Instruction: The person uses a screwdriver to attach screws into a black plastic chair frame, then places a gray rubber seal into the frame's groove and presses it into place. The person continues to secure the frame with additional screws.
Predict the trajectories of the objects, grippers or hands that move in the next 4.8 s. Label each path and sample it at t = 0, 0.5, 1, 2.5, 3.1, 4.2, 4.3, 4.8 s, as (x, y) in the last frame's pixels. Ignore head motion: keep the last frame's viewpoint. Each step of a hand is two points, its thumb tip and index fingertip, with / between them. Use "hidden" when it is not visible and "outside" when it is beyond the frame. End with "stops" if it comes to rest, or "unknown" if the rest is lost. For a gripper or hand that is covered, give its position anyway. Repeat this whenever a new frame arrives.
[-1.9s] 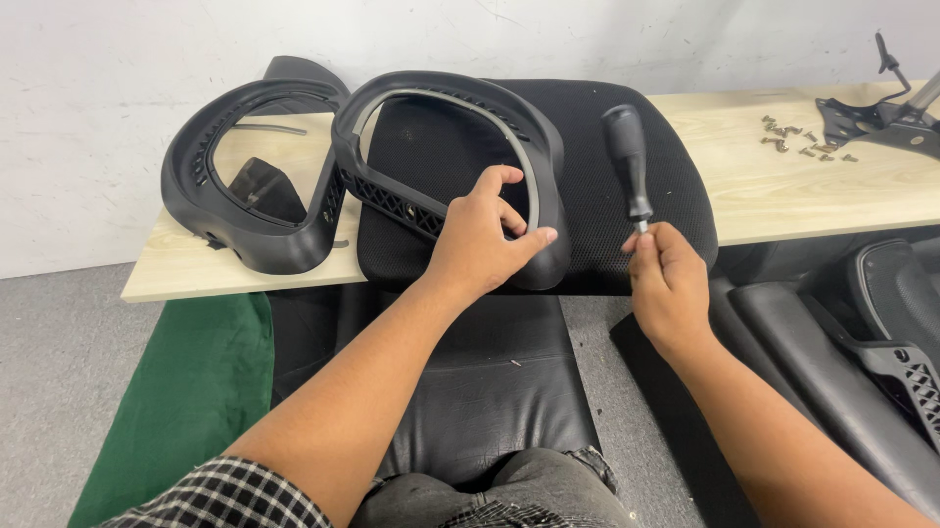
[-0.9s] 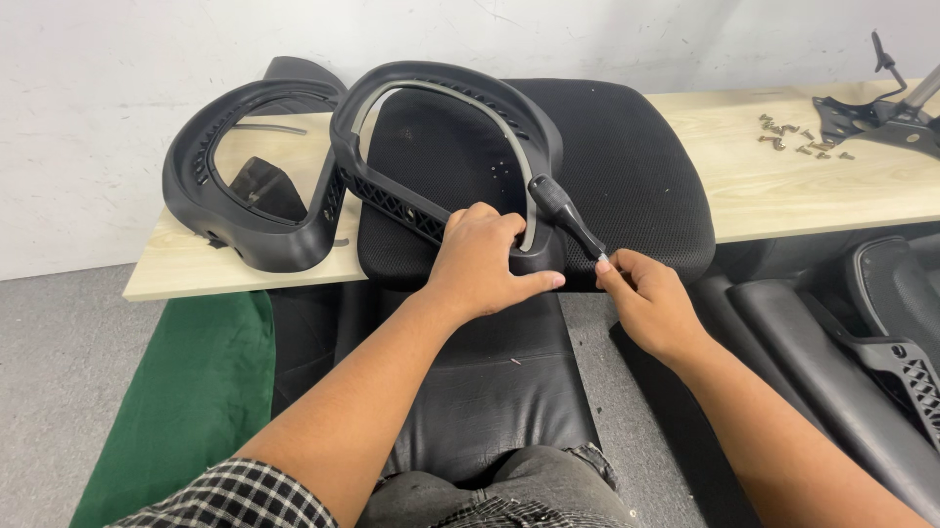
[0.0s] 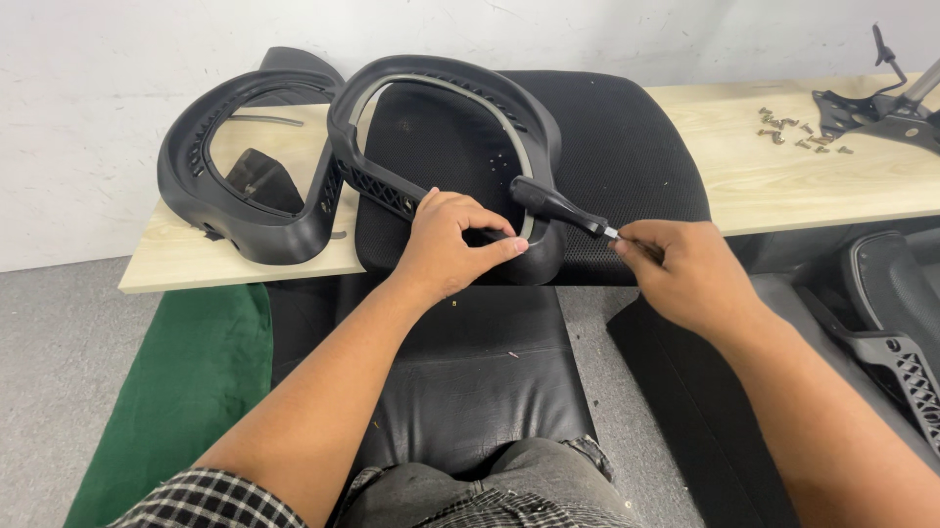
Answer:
black-handled screwdriver: (577, 217) (576, 214) (580, 256) (580, 216) (590, 246) (549, 240) (550, 231) (543, 251)
black plastic armrest frame with gray seal: (445, 163) (441, 164) (439, 158) (460, 158) (461, 162) (459, 178) stops
left hand: (523, 247)/(506, 245) (534, 252)/(502, 252) (558, 274)/(511, 256) (566, 260)/(545, 261) (549, 279)/(500, 272) (507, 245)/(482, 250) (504, 243)/(497, 254) (505, 263)/(493, 263)
right hand: (621, 247)/(621, 241) (618, 241)/(618, 244) (585, 304)/(578, 314) (593, 242)/(598, 236) (585, 262)/(592, 268) (551, 260)/(558, 235) (549, 248)/(559, 222) (518, 267)/(539, 246)

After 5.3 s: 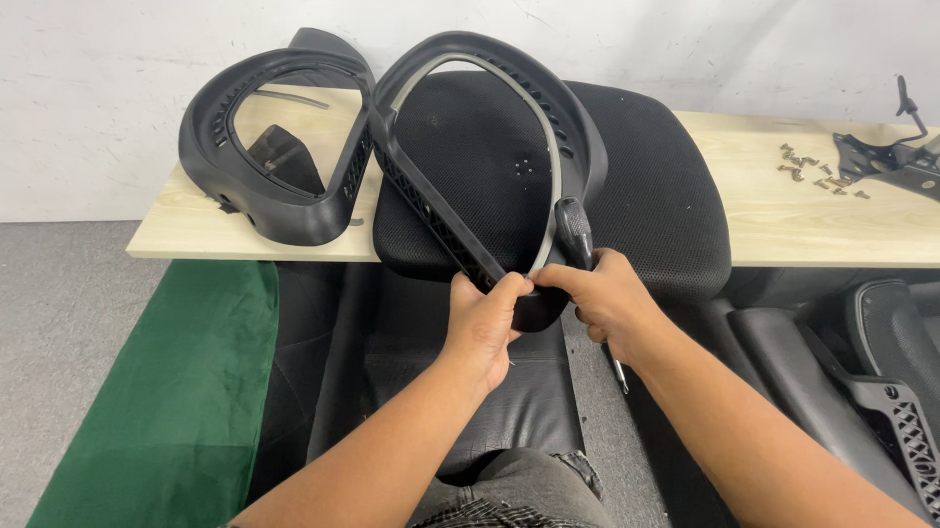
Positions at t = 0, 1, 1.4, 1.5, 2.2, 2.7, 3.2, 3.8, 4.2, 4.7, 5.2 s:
black-handled screwdriver: (586, 264) (606, 225) (607, 207) (608, 195) (602, 218) (594, 217) (593, 235) (589, 231) (576, 222) (593, 228) (596, 232)
left hand: (529, 281)/(501, 273) (562, 251)/(543, 265) (561, 249)/(542, 264) (561, 249)/(540, 266) (555, 232)/(541, 251) (555, 235)/(540, 249) (558, 245)/(529, 218) (558, 250)/(543, 187) (551, 201)/(539, 197) (557, 189)/(540, 228) (563, 193)/(554, 233)
right hand: (538, 272)/(563, 278) (563, 237)/(571, 238) (563, 216)/(576, 224) (565, 207)/(579, 214) (558, 221)/(577, 226) (586, 228)/(584, 211) (593, 250)/(584, 217) (594, 245)/(582, 216) (582, 233)/(597, 232) (570, 229)/(609, 264) (573, 231)/(612, 265)

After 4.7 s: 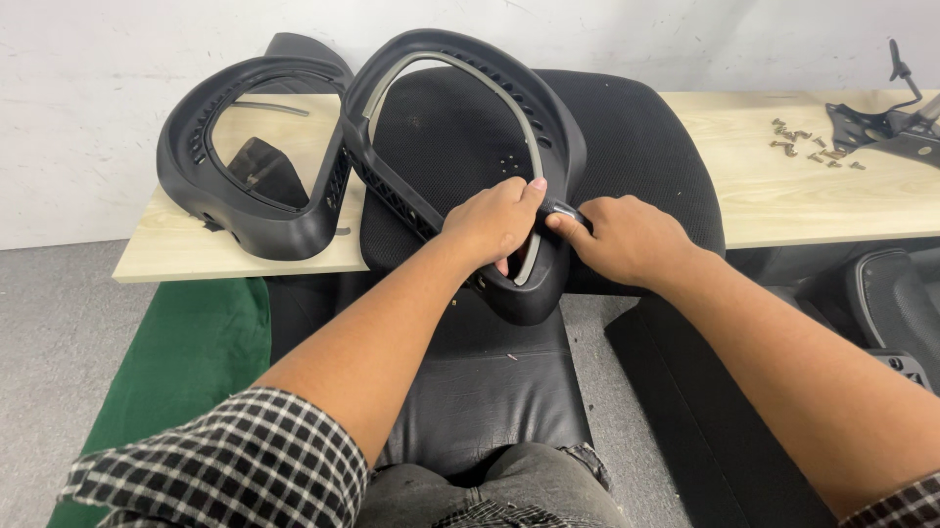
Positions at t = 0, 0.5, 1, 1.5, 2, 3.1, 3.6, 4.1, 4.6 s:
black-handled screwdriver: (576, 217) (579, 221) (579, 218) (574, 210) (585, 217) (660, 169) (610, 255) (563, 225) (554, 227)
left hand: (536, 179)/(523, 220) (543, 183)/(537, 225) (549, 186)/(538, 211) (543, 178)/(526, 203) (554, 194)/(518, 236) (527, 292)/(508, 285) (522, 292)/(483, 294) (528, 317)/(497, 281) (502, 329)/(472, 290)
right hand: (552, 220)/(595, 252) (556, 221)/(599, 254) (555, 228)/(596, 249) (552, 222)/(593, 240) (576, 221)/(609, 257) (657, 183)/(695, 150) (630, 283)/(631, 258) (569, 253)/(556, 216) (581, 248)/(529, 184)

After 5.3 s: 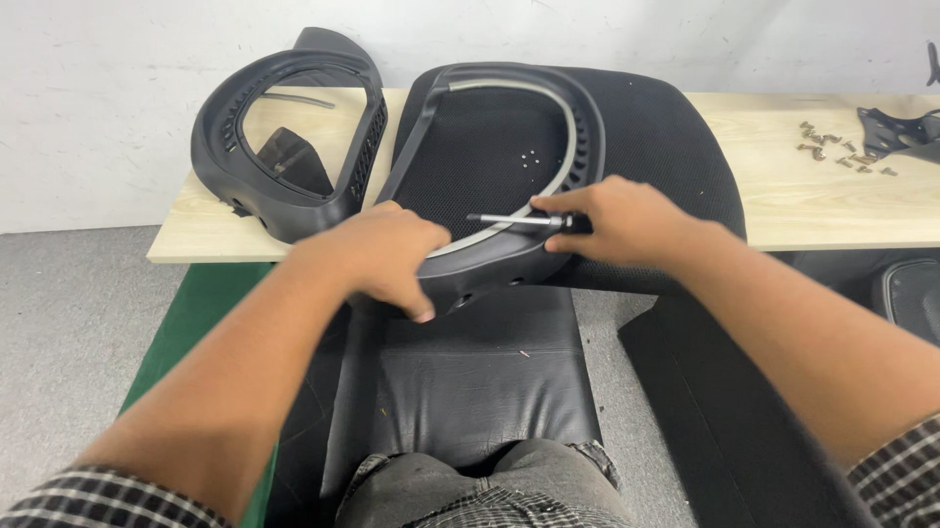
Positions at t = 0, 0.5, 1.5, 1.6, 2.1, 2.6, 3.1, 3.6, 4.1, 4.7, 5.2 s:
black-handled screwdriver: (560, 221) (570, 230) (581, 195) (584, 194) (594, 164) (596, 152) (560, 181) (551, 191) (611, 157) (609, 168) (610, 191)
black plastic armrest frame with gray seal: (485, 185) (483, 179) (504, 172) stops
left hand: (421, 317)/(432, 260) (475, 298)/(456, 248) (517, 290)/(518, 220) (518, 290)/(517, 218) (516, 291)/(515, 219) (520, 285)/(495, 219) (519, 288)/(482, 182) (519, 289)/(482, 176) (528, 286)/(516, 212) (541, 218)/(526, 232) (537, 215)/(530, 224)
right hand: (550, 249)/(537, 200) (550, 257)/(548, 193) (567, 214)/(574, 208) (568, 214)/(576, 209) (574, 181)/(578, 194) (561, 156)/(561, 157) (601, 123)/(571, 169) (598, 133)/(569, 182) (624, 143)/(626, 141) (600, 158)/(607, 157) (580, 202)/(597, 186)

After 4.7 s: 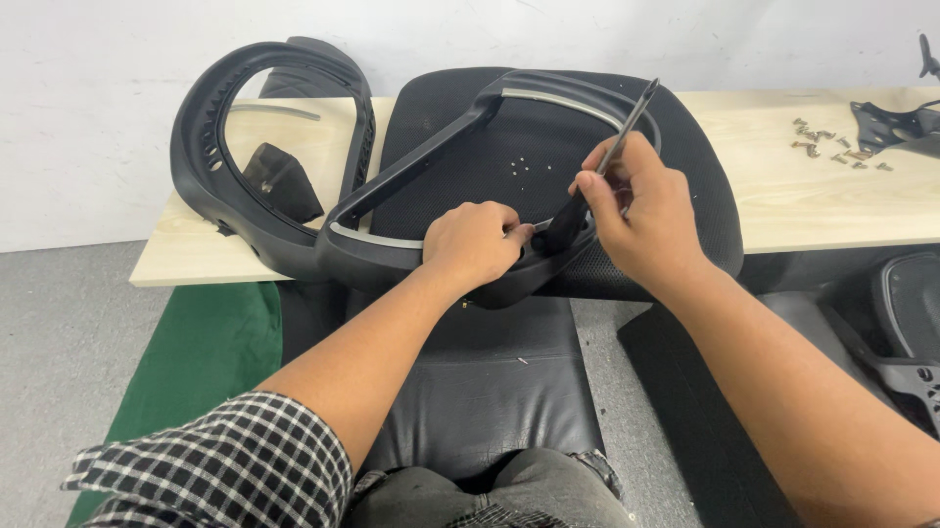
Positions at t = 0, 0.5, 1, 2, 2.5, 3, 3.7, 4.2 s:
black-handled screwdriver: (596, 179) (599, 202) (610, 187) (569, 207) (570, 211) (601, 180) (587, 209) (564, 218)
left hand: (531, 229)/(516, 242) (527, 226)/(520, 234) (529, 231)/(518, 237) (513, 258)/(519, 208) (511, 259)/(521, 203) (509, 259)/(511, 220) (507, 262)/(511, 228) (512, 262)/(509, 234)
right hand: (587, 170)/(594, 167) (568, 213)/(585, 197) (583, 197)/(596, 185) (545, 219)/(552, 202) (546, 222)/(552, 205) (572, 188)/(583, 176) (554, 215)/(568, 196) (541, 228)/(546, 210)

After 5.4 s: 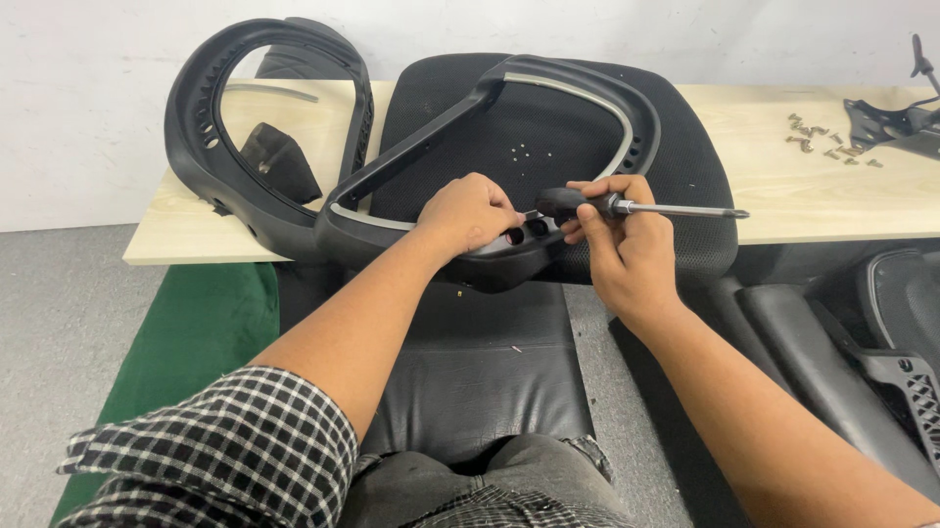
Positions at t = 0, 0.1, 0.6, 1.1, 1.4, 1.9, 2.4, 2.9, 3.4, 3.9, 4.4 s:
black-handled screwdriver: (615, 205) (620, 203) (601, 193) (587, 202) (564, 209) (564, 207) (628, 208) (706, 177) (593, 206) (614, 224) (635, 218)
left hand: (521, 221)/(510, 229) (515, 222)/(513, 226) (505, 231)/(512, 225) (505, 233)/(513, 228) (503, 234)/(515, 231) (504, 236)/(516, 227) (552, 281)/(505, 230) (499, 256)/(496, 207) (531, 250)/(536, 203) (488, 235)/(502, 198) (522, 242)/(517, 195)
right hand: (586, 203)/(590, 192) (587, 201)/(590, 191) (563, 203)/(576, 187) (550, 210)/(567, 190) (540, 219)/(551, 200) (538, 214)/(555, 196) (587, 208)/(603, 196) (663, 185)/(681, 171) (601, 233)/(603, 186) (642, 268)/(628, 209) (649, 240)/(649, 207)

